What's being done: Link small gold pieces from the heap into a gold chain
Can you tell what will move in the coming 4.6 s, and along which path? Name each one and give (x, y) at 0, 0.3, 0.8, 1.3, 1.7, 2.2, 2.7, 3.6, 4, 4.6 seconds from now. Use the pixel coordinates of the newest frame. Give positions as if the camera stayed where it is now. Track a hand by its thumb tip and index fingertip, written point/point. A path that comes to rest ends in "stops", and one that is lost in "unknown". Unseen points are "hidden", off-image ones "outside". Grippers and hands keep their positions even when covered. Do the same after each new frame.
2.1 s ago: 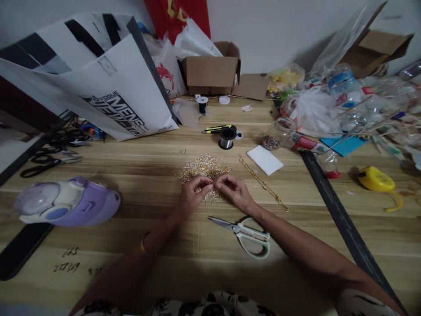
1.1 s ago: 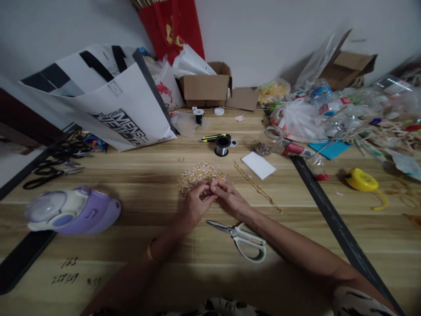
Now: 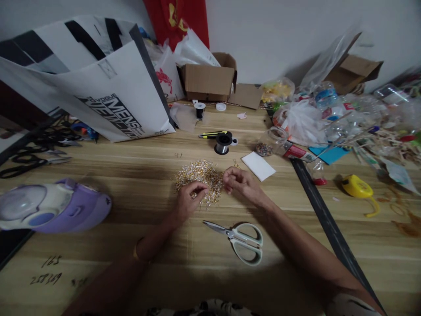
short unfinished gold chain: (222, 180) (210, 193) (210, 197) (216, 193) (216, 191) stops
right hand: (224, 179)/(225, 182) (214, 198)/(214, 200) (215, 205)/(215, 209) (218, 199)/(219, 200) (219, 199)/(220, 199) (219, 198)/(220, 199) stops

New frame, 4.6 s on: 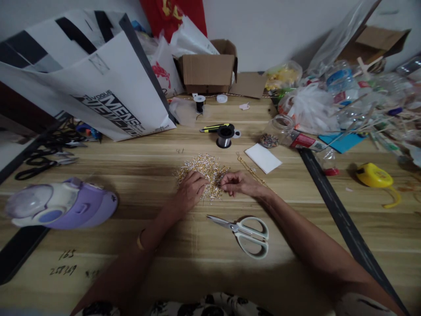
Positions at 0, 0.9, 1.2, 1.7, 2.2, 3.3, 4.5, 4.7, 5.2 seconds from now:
left hand: (205, 185)/(210, 187) (209, 186)/(210, 189) (208, 186)/(210, 187) (198, 183)/(200, 183) (195, 190)/(199, 190) (193, 195)/(193, 199) (186, 186)/(186, 187) (185, 186)/(186, 185) (182, 185)/(185, 183)

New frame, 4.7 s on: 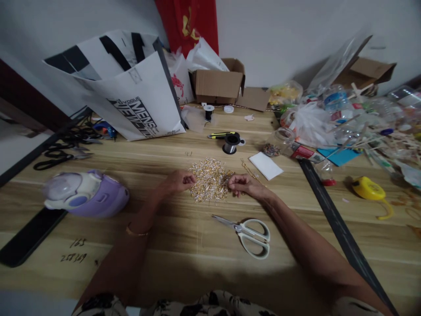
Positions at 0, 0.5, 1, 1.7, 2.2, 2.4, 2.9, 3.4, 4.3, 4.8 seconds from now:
left hand: (194, 185)/(195, 184) (192, 184)/(194, 182) (189, 178)/(191, 179) (195, 174)/(191, 173) (191, 177)/(191, 177) (190, 177)/(191, 177) (190, 175)/(190, 175) (177, 171)/(177, 170) (174, 177)/(175, 179) (176, 189)/(177, 191)

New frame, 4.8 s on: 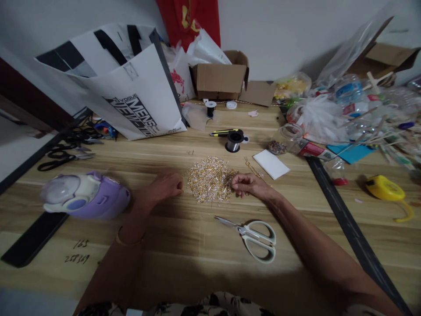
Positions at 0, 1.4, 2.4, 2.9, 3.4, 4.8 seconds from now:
short unfinished gold chain: (231, 183) (231, 184) (231, 183) (232, 182) (224, 187) (227, 202)
left hand: (177, 190)/(178, 192) (180, 183)/(174, 162) (190, 184)/(184, 163) (192, 172)/(191, 173) (218, 185)/(218, 189) (238, 149)/(239, 127)
right hand: (234, 188)/(234, 189) (234, 188)/(234, 189) (233, 188)/(234, 189) (235, 187)/(235, 188) (225, 192)/(226, 194) (229, 212)/(231, 211)

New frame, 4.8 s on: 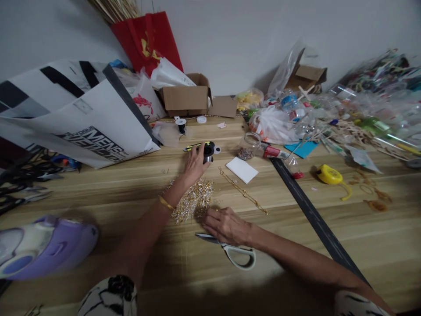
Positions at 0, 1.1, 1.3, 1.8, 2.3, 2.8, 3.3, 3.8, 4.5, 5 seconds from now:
short unfinished gold chain: (203, 219) (210, 202) (216, 196) (219, 190) (216, 195) (215, 197) (219, 193) stops
left hand: (210, 163)/(206, 143) (192, 190)/(193, 186) (194, 205)/(197, 204) (199, 213)/(202, 216) (198, 216)/(200, 220) (201, 220)/(200, 223) (202, 219)/(201, 222) (203, 218)/(201, 222) (196, 215)/(197, 217) (202, 214)/(202, 218)
right hand: (205, 228)/(207, 227) (211, 205)/(212, 208) (217, 196)/(218, 199) (221, 188)/(223, 191) (218, 194)/(220, 196) (216, 197)/(218, 198) (220, 194)/(222, 195) stops

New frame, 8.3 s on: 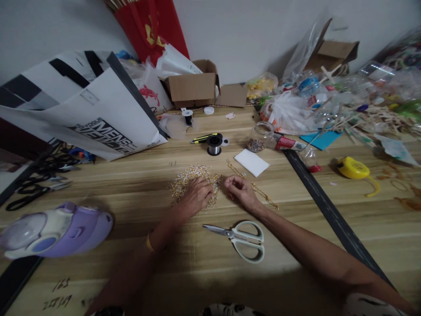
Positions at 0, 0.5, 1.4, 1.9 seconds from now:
left hand: (213, 193)/(210, 198) (205, 191)/(204, 196) stops

